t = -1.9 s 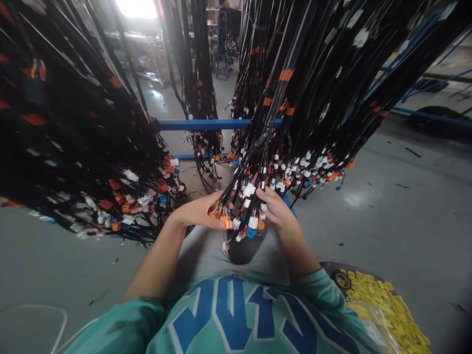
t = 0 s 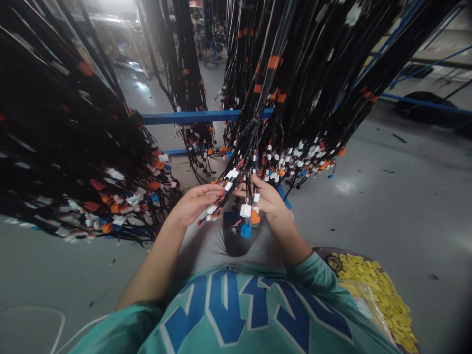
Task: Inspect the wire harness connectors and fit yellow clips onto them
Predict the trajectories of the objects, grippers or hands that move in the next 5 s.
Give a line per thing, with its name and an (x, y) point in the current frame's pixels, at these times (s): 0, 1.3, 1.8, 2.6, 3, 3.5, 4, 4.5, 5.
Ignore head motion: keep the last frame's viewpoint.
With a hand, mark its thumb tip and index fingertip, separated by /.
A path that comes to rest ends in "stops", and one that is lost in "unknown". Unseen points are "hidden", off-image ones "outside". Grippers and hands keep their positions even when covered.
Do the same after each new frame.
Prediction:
black wire harness with colored connectors: (251, 133) (253, 133) (253, 133) (253, 133) (252, 132) (253, 130) (255, 129) (257, 127) (263, 125)
left hand: (220, 199)/(223, 189) (249, 210)/(244, 205) (238, 202)/(238, 204) (240, 204)/(238, 201) (249, 208)/(247, 200) (244, 172)/(249, 183) (249, 173)/(244, 178) (251, 172)/(250, 167) (267, 171)/(269, 161)
right hand: (249, 173)/(235, 182) (245, 171)/(245, 174) (245, 174)/(244, 176) (251, 175)/(247, 176) (244, 179)/(245, 175) (248, 181)/(247, 176) (250, 179)/(248, 177) (259, 170)/(250, 161) (266, 167)/(258, 164)

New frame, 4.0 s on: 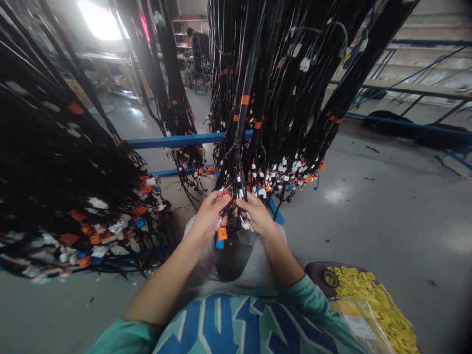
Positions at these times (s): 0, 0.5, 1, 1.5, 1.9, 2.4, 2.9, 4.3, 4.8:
left hand: (233, 195)/(229, 199) (235, 194)/(234, 188) (249, 192)/(251, 183) (236, 186)/(235, 181) (235, 185)/(234, 180) (233, 184)/(234, 179) (230, 180)/(229, 177) (251, 192)/(241, 180) (256, 198)/(244, 182)
right hand: (235, 200)/(235, 198) (242, 191)/(233, 184) (249, 188)/(242, 186) (244, 190)/(235, 184) (240, 196)/(231, 184) (248, 194)/(244, 184) (238, 213)/(238, 197) (255, 198)/(255, 199) (269, 200)/(269, 198)

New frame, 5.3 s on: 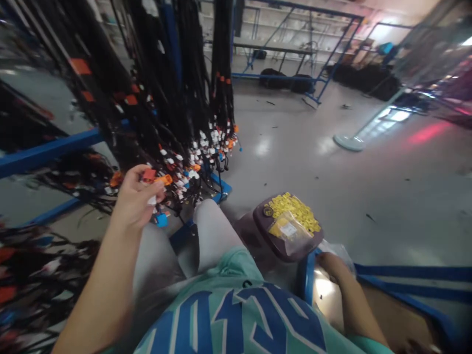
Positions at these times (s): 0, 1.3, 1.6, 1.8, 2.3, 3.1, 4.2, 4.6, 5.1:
black wire harness with colored connectors: (122, 143) (118, 138) (115, 145) (108, 146) (98, 149) (97, 148) (100, 148) (107, 148) (105, 148)
small yellow clip: hidden hidden hidden (240, 190) (160, 206) (161, 208) (161, 213) (154, 189) hidden
left hand: (168, 184)/(150, 168) (170, 185)/(152, 170) (163, 194)/(154, 178) (157, 203)/(151, 183) (149, 211)/(146, 190) (151, 213)/(146, 190) (159, 216)/(150, 192) (152, 191)/(143, 185) (147, 185)/(133, 183)

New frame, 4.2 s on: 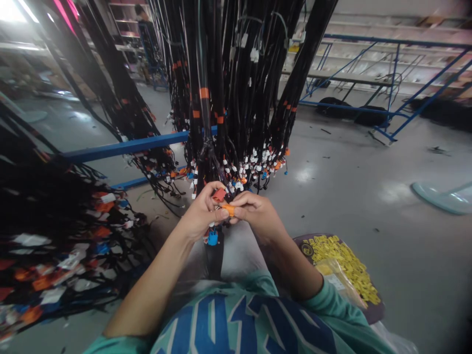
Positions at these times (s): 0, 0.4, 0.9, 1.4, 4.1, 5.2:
small yellow clip: (232, 210) (228, 189) hidden hidden hidden hidden
small yellow clip: hidden hidden hidden hidden (327, 240) (238, 207)
left hand: (233, 213)/(223, 190) (229, 190)/(219, 183) (223, 183)/(211, 179) (235, 198)/(222, 186) (229, 197)/(220, 182) (231, 206)/(223, 184)
right hand: (231, 211)/(233, 207) (241, 197)/(236, 194) (230, 221)/(226, 204) (240, 210)/(238, 200) (318, 230)/(316, 239) (238, 209)/(236, 208)

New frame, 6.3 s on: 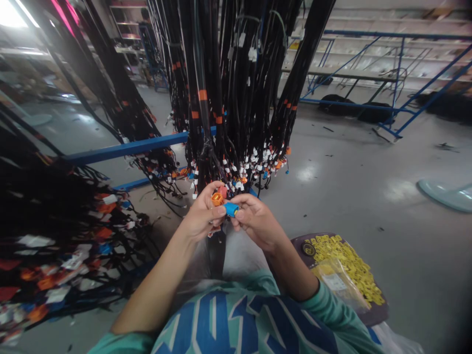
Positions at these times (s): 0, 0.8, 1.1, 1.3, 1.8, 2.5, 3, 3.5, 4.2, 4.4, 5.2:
black wire harness with colored connectors: (208, 149) (208, 149) (208, 149) (207, 150) (208, 149) (207, 148) (208, 149) (204, 150) (197, 152) stops
small yellow clip: hidden (236, 208) (237, 208) (236, 209) (235, 209) hidden hidden (216, 206) (180, 219) (178, 219) (185, 196)
left hand: (229, 211)/(222, 186) (229, 208)/(222, 185) (229, 207)/(223, 185) (229, 208)/(223, 185) (229, 208)/(223, 186) (229, 208)/(223, 186) (232, 205)/(223, 184) (208, 208)/(210, 186) (172, 220)/(189, 194) (170, 218)/(187, 195) (184, 194)/(186, 196)
right hand: (235, 214)/(233, 203) (237, 210)/(235, 209) (239, 206)/(237, 211) (237, 207)/(236, 211) (238, 208)/(235, 212) (234, 209)/(231, 201) (235, 207)/(233, 202) (238, 193)/(233, 189) (215, 194)/(209, 195) (216, 199)/(209, 197) (223, 195)/(218, 189)

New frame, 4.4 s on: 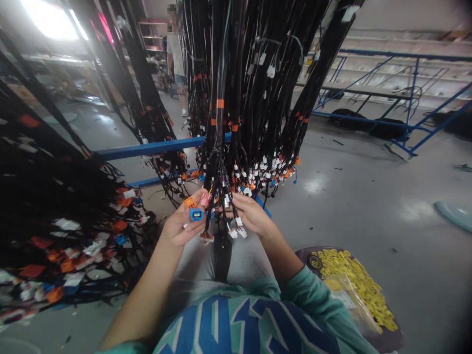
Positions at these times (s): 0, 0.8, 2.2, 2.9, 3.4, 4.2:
black wire harness with colored connectors: (218, 154) (219, 155) (221, 155) (223, 155) (222, 168) (212, 180)
small yellow clip: (197, 214) (203, 195) hidden hidden hidden hidden
left hand: (191, 212)/(206, 193) (202, 192)/(203, 194) (210, 197)/(225, 186) (216, 196)/(229, 186) (195, 183)/(200, 181) (224, 239)/(227, 203)
right hand: (231, 199)/(223, 198) (236, 197)/(231, 191) (238, 195)/(234, 198) (234, 199)/(234, 197) (238, 219)/(225, 212) (238, 228)/(235, 207)

